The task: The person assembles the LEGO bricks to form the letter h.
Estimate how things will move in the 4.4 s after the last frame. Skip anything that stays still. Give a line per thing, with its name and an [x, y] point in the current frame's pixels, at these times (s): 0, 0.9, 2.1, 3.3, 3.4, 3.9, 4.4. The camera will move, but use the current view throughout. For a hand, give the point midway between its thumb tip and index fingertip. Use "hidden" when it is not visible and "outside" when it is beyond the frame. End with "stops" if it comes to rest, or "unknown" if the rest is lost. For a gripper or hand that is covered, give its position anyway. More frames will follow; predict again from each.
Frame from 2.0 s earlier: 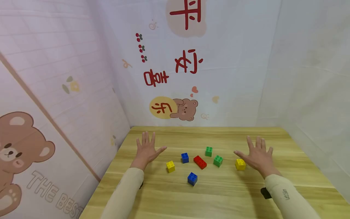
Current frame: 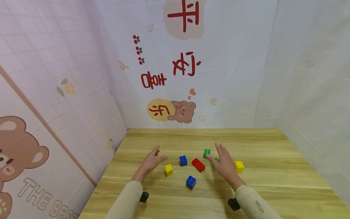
yellow square brick: [169, 170] [169, 170] [168, 169] [169, 167] [169, 165] [175, 161] [181, 164]
left hand: [163, 151] [166, 166] [167, 172] [167, 168] [168, 166] [173, 162] [179, 164]
right hand: [212, 150] [202, 161] [191, 181] [190, 178] stops

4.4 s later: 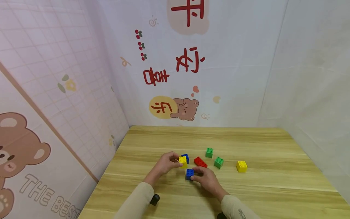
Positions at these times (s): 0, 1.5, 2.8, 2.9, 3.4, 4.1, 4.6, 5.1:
yellow square brick: [183, 162] [189, 169] [190, 170] [190, 170] [188, 170] [178, 166] stops
blue square brick: [190, 175] [189, 177] [189, 178] [189, 179] [187, 178] [178, 173] stops
left hand: [182, 163] [188, 170] [190, 172] [189, 171] [187, 170] [177, 165] [174, 163] [178, 156]
right hand: [191, 175] [191, 176] [191, 176] [191, 176] [193, 176] [199, 173] [202, 171] [210, 169]

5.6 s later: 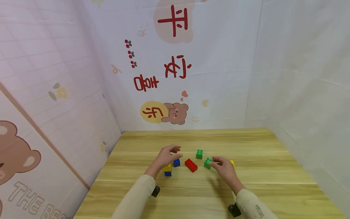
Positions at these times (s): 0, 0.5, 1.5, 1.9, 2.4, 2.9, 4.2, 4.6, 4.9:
yellow square brick: [232, 163] [232, 163] [232, 163] [228, 165] [228, 165] [227, 165] [217, 161] [214, 163] [214, 164]
green square brick: [208, 163] [208, 163] [208, 163] [208, 163] [209, 164] [211, 168] [214, 169] [215, 172] [215, 172]
left hand: [182, 152] [194, 153] [207, 159] [209, 161] [210, 165] [212, 169] [214, 172] stops
right hand: [212, 162] [221, 155] [232, 160] [232, 162] [231, 166] [230, 166] [219, 162] [216, 165] [215, 165]

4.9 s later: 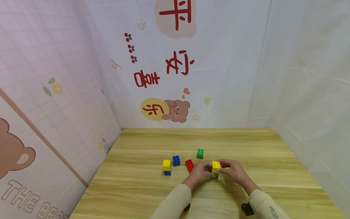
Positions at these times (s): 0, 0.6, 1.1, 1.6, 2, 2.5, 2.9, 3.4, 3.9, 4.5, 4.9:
left hand: [216, 174] [216, 174] [214, 171] [210, 166] [203, 157] [188, 145] [174, 141] [166, 147] [164, 156] [166, 162] [166, 163]
right hand: [217, 168] [218, 167] [218, 166] [219, 167] [219, 162] [216, 153] [208, 148] [194, 153] [192, 164] [193, 169] [192, 171]

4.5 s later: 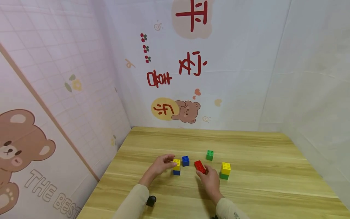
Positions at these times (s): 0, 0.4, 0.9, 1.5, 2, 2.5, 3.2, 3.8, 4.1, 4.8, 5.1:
yellow square brick: [177, 165] [177, 165] [177, 165] [178, 165] [183, 165] [193, 164] [203, 165] [213, 166] [216, 166] stops
blue square brick: [177, 173] [176, 173] [177, 172] [178, 173] [183, 173] [193, 172] [203, 172] [212, 173] stops
long red brick: [200, 167] [200, 167] [202, 167] [201, 165] [203, 157] [211, 149] [223, 148] [229, 152] [230, 154] [228, 158] [227, 159]
left hand: [176, 161] [176, 162] [176, 164] [177, 165] [183, 165] [192, 165] [203, 165] [213, 166] [215, 166] [213, 165] [214, 163]
right hand: [202, 170] [201, 172] [203, 172] [202, 169] [204, 161] [210, 155] [225, 152] [230, 156] [231, 157] [228, 160] [227, 161]

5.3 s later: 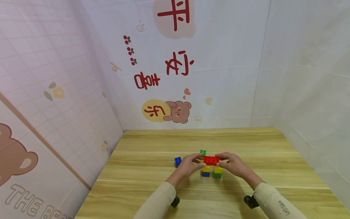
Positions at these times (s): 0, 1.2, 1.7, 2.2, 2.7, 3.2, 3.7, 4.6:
yellow square brick: [206, 168] [206, 168] [206, 168] [206, 168] [206, 168] [206, 169] [199, 168] [198, 169]
blue square brick: [206, 174] [206, 174] [206, 174] [206, 174] [206, 174] [206, 174] [199, 174] [197, 174]
yellow square brick: [218, 170] [218, 170] [218, 170] [218, 170] [218, 170] [218, 169] [210, 169] [209, 168]
green square brick: [217, 176] [217, 176] [217, 176] [217, 176] [217, 176] [217, 175] [209, 175] [208, 174]
long red brick: [211, 161] [211, 162] [211, 162] [211, 162] [211, 162] [210, 162] [202, 162] [201, 162]
left hand: [205, 161] [206, 163] [208, 163] [208, 163] [208, 163] [207, 164] [199, 163] [198, 163]
right hand: [217, 162] [216, 163] [216, 164] [216, 163] [217, 163] [216, 164] [208, 163] [208, 163]

